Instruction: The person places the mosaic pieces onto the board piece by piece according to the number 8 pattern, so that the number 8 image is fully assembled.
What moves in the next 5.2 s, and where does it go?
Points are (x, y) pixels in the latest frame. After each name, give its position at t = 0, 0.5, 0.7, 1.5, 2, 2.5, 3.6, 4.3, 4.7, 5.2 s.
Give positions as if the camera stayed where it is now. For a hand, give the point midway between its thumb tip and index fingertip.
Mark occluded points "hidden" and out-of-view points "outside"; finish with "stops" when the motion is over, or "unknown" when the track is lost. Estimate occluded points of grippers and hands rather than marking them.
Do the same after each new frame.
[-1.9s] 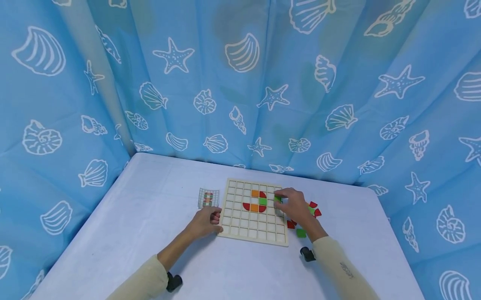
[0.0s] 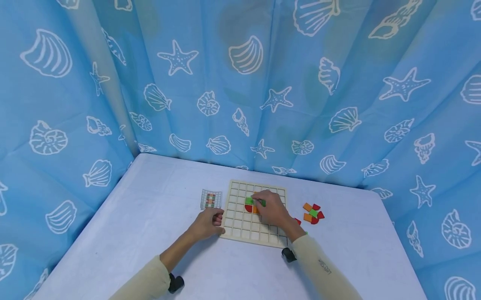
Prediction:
red quarter-circle tile: (298, 221) (298, 221) (298, 221) (300, 221) (298, 218) (298, 216) (260, 196) (250, 192) stops
right hand: (257, 197) (295, 204) (295, 215) (297, 219) (295, 217) (295, 215) (260, 194) (249, 191) stops

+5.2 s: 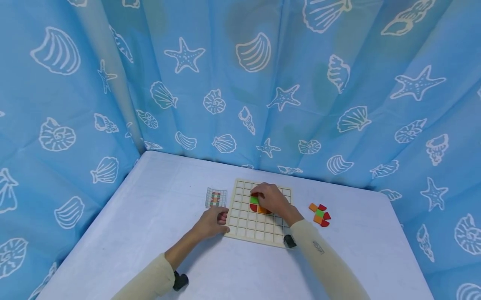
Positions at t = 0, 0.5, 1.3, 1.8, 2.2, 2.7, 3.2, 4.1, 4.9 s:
orange square tile: (313, 208) (313, 208) (312, 208) (311, 208) (310, 206) (287, 203) (263, 213) (261, 217) (261, 217)
right hand: (257, 191) (288, 193) (312, 206) (308, 205) (306, 204) (286, 201) (261, 211) (260, 215) (317, 200)

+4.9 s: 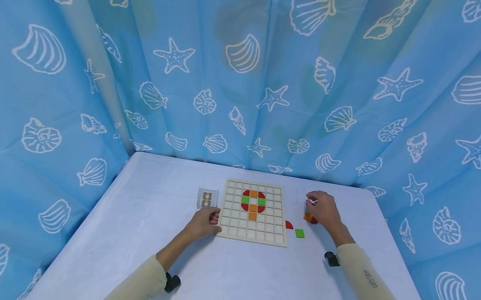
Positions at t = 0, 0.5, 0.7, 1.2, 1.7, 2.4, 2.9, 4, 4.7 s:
red quarter-circle tile: (312, 203) (312, 204) (310, 202) (309, 202) (306, 202) (269, 212) (262, 214) stops
right hand: (307, 198) (309, 203) (307, 201) (305, 200) (302, 199) (267, 209) (260, 211) (262, 212) (307, 206)

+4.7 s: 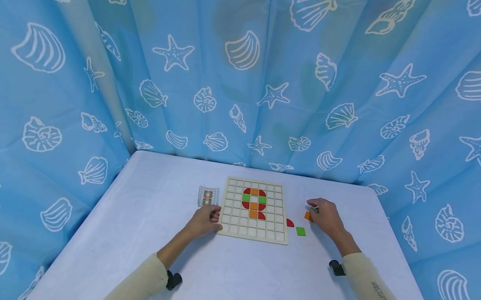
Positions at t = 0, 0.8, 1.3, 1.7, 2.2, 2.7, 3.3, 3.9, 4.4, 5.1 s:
green square tile: (313, 210) (313, 210) (313, 210) (313, 210) (313, 210) (311, 209) (311, 208) (280, 212) (263, 222) (262, 222)
right hand: (308, 204) (308, 206) (315, 207) (318, 208) (320, 209) (314, 207) (309, 206) (278, 209) (262, 218) (260, 219)

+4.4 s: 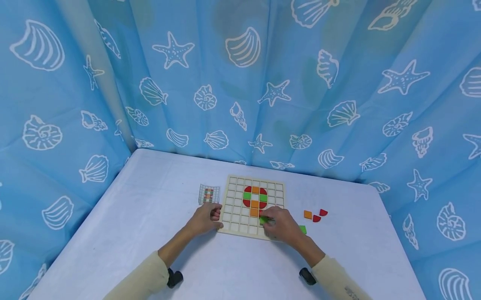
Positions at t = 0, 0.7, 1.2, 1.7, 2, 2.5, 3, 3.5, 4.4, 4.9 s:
red quarter-circle tile: (323, 212) (323, 212) (323, 212) (323, 212) (324, 212) (322, 211) (317, 210) (289, 219) (263, 229) (262, 228)
right hand: (263, 216) (260, 217) (270, 215) (316, 208) (322, 209) (320, 208) (313, 206) (286, 215) (259, 225) (259, 225)

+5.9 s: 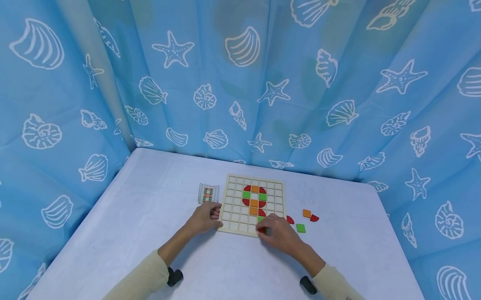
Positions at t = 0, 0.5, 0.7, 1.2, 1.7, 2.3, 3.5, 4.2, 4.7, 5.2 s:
orange square tile: (307, 212) (307, 212) (307, 212) (307, 212) (307, 212) (307, 212) (274, 213) (253, 228) stops
right hand: (258, 227) (259, 225) (260, 224) (291, 207) (304, 214) (306, 210) (272, 211) (251, 223) (250, 224) (268, 214)

